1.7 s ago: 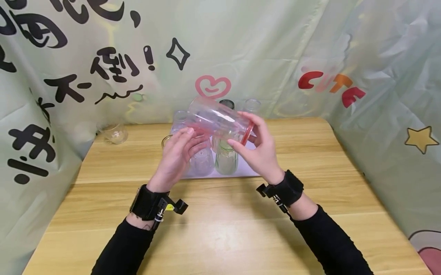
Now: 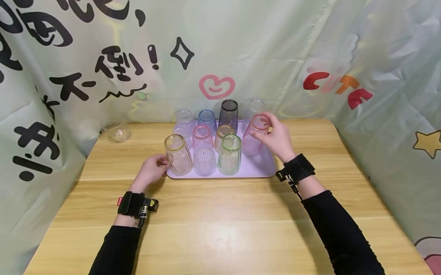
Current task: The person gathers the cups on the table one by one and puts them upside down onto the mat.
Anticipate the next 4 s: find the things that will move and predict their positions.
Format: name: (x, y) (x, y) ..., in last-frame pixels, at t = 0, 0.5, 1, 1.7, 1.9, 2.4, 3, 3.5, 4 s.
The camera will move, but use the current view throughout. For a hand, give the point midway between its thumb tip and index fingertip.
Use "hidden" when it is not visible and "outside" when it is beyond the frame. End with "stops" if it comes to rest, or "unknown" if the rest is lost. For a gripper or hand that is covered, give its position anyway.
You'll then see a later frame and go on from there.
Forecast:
left hand: (171, 162) (171, 162) (171, 162) (149, 139) (135, 132) (112, 126) stops
right hand: (261, 123) (257, 124) (257, 122) (278, 119) (280, 127) (275, 145) (277, 155) stops

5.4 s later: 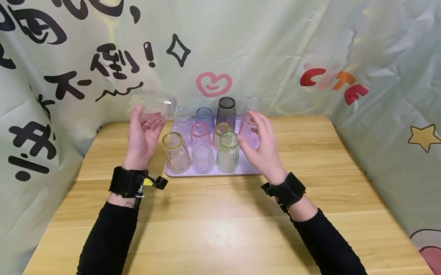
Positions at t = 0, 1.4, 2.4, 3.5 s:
short clear glass: (153, 105) (222, 127) (269, 130) (254, 155)
left hand: (149, 109) (193, 128) (155, 150) (168, 161)
right hand: (248, 125) (233, 132) (274, 127) (256, 149)

